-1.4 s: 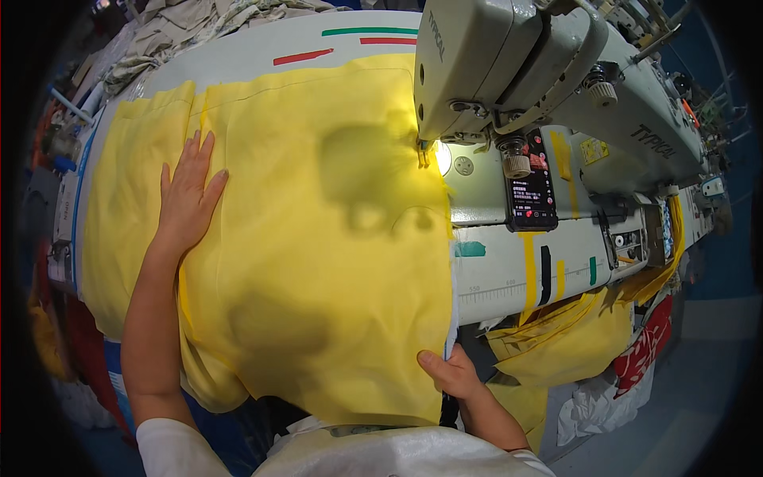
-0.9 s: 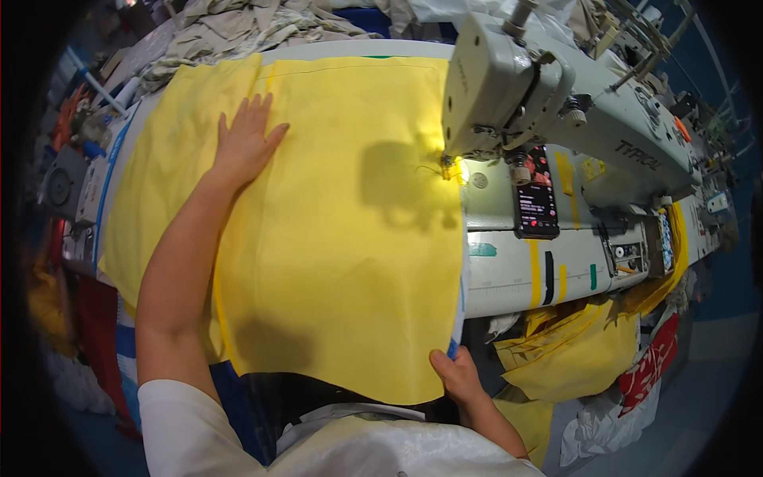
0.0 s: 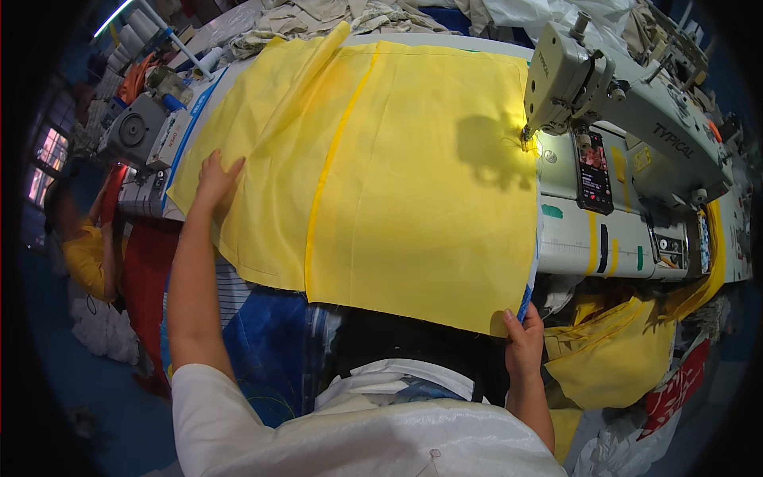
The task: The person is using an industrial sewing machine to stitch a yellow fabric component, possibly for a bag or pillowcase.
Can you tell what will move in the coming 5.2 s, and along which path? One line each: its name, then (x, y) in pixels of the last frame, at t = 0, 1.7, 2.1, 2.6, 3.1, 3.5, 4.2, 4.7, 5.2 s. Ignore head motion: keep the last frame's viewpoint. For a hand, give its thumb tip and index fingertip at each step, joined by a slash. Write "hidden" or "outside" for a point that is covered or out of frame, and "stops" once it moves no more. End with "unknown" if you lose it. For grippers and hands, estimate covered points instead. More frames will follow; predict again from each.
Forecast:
yellow fabric pillowcase: (352, 185) (386, 179) (401, 187) (386, 186) (373, 183) (353, 193) (361, 182) (387, 174) (397, 144)
left hand: (230, 158)/(220, 157) (469, 340)/(494, 319) (489, 340)/(510, 323) (494, 336)/(511, 322) (492, 341)/(504, 330) (337, 281)/(320, 269) (304, 273)/(301, 281) (294, 148)/(287, 145) (301, 115)/(294, 121)
right hand: (507, 311)/(506, 297) (526, 309)/(512, 306) (508, 318)/(505, 311) (508, 328)/(501, 318) (515, 324)/(517, 311) (518, 322)/(519, 311) (518, 328)/(513, 317) (515, 337)/(512, 320) (530, 290)/(526, 277)

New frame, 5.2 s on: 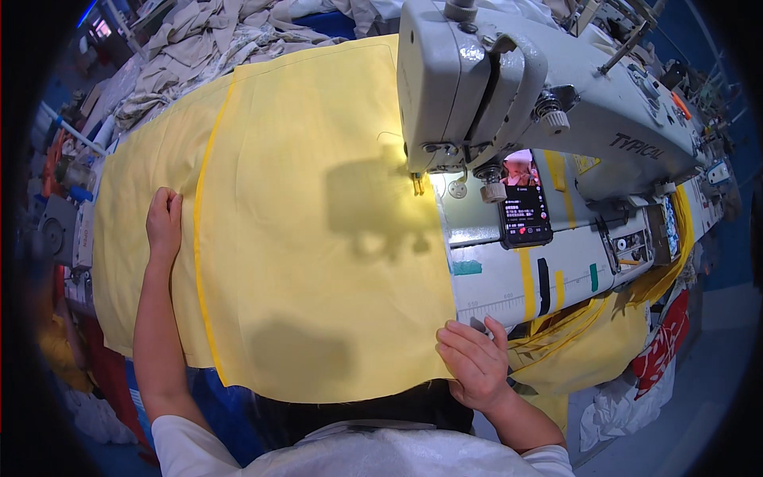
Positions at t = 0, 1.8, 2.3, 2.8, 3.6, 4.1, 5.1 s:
yellow fabric pillowcase: (262, 221) (261, 149) (266, 138) (265, 138) (264, 152) (229, 270) (294, 338)
left hand: (176, 195)/(172, 202) (391, 275)/(409, 237) (379, 239)/(406, 205) (387, 220)/(408, 194) (221, 120)/(219, 99) (187, 370)/(181, 365) (185, 207)/(175, 181)
right hand: (453, 359)/(445, 348) (425, 266)/(432, 250) (419, 265)/(432, 246) (431, 255)/(440, 247) (437, 248)/(447, 244) (369, 391)/(374, 378) (460, 442)/(442, 416)

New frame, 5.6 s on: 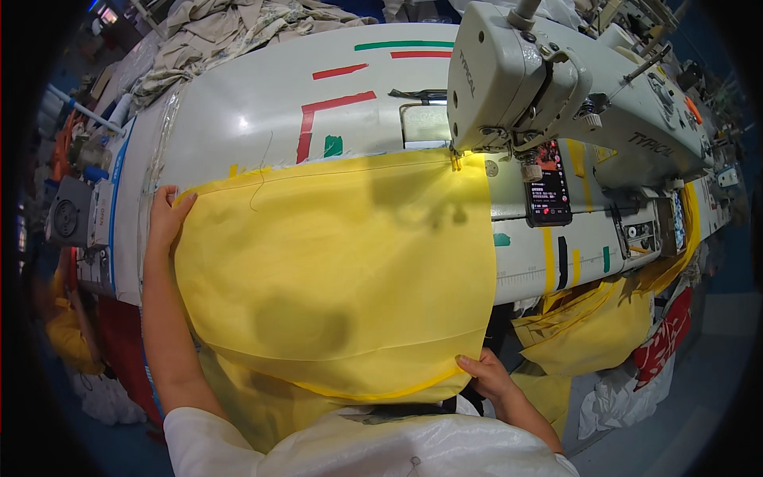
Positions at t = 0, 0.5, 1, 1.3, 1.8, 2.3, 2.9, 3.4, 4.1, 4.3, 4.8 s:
yellow fabric pillowcase: (334, 310) (327, 296) (325, 285) (293, 269) (329, 287) (325, 295) (330, 305) (339, 297) (340, 279) (335, 289) (312, 302)
left hand: (186, 193)/(181, 191) (192, 155)/(185, 168) (188, 156)/(183, 169) (186, 155)/(180, 169) (183, 159)/(180, 171) (168, 204)/(172, 208) (162, 221)/(160, 225) unknown
right hand: (459, 358)/(446, 353) (434, 365)/(421, 359) (445, 307)/(458, 305) (410, 293)/(412, 276) (461, 310)/(471, 321) (456, 340)/(447, 328) (469, 346)/(452, 346) (472, 353)/(457, 352) (480, 326)/(463, 312) (481, 352)/(469, 318) (463, 353)/(455, 330)

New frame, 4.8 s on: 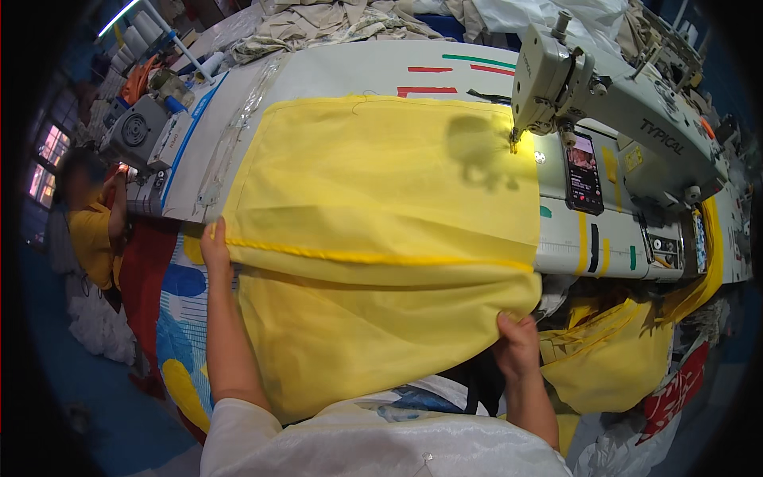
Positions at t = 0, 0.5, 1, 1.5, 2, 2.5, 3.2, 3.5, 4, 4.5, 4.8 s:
yellow fabric pillowcase: (370, 244) (381, 253) (385, 245) (391, 238) (395, 227) (410, 220) (409, 211) (411, 211) (416, 196) (412, 174) (398, 191)
left hand: (218, 217)/(224, 218) (231, 229)/(220, 234) (277, 122)/(273, 108) (294, 115)/(284, 101) (428, 131)/(421, 101) (465, 150)/(468, 115) (332, 147)/(334, 119) unknown
right hand: (500, 316)/(494, 296) (491, 340)/(489, 330) (529, 293)/(528, 283) (519, 298)/(518, 289) (519, 303)/(518, 296) (517, 308)/(514, 297) (499, 273)/(506, 240) (496, 281)/(507, 246) (497, 246)/(513, 211) (510, 263)/(535, 230) (476, 305)/(475, 288)

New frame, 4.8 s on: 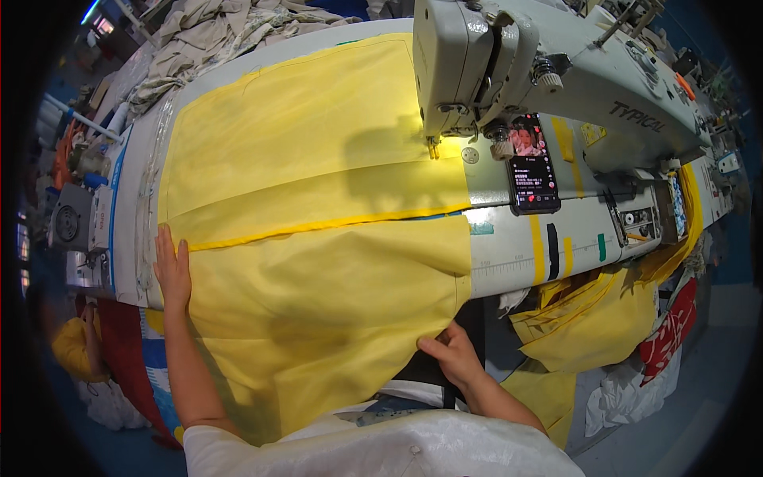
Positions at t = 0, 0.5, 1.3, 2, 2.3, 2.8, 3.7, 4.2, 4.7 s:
yellow fabric pillowcase: (312, 227) (312, 227) (300, 215) (300, 199) (301, 202) (305, 205) (290, 211) (292, 229) (294, 228)
left hand: (181, 243)/(166, 225) (186, 229)/(170, 211) (421, 225)/(416, 206) (424, 204)/(427, 192) (432, 189)/(432, 183) (437, 191)/(435, 168) (396, 154)/(396, 139) (164, 222)/(157, 229) (165, 220)/(166, 232)
right hand: (422, 337)/(420, 313) (436, 329)/(430, 322) (432, 344)/(429, 331) (427, 342)/(423, 328) (425, 343)/(422, 329) (431, 345)/(436, 330) (447, 226)/(437, 191) (428, 203)/(436, 185) (426, 201)/(443, 196)

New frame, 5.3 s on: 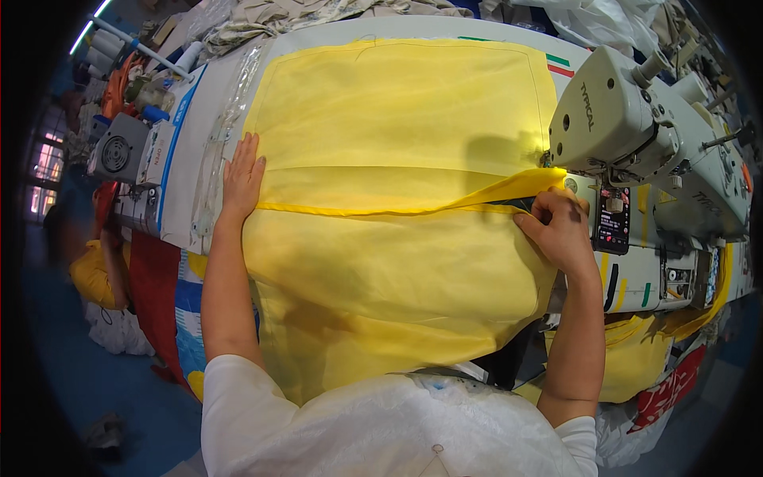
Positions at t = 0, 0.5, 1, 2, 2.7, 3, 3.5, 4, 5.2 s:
yellow fabric pillowcase: (393, 209) (394, 208) (398, 210) (406, 190) (417, 191) (408, 198) (414, 206) (412, 210) (421, 202)
right hand: (524, 220)/(541, 218) (547, 213)/(547, 211) (550, 213)/(556, 211) (547, 214)/(562, 204) (556, 292)/(568, 293) (490, 338)/(507, 320) (499, 373)/(498, 357) (492, 371)/(491, 358) (485, 366)/(484, 353)

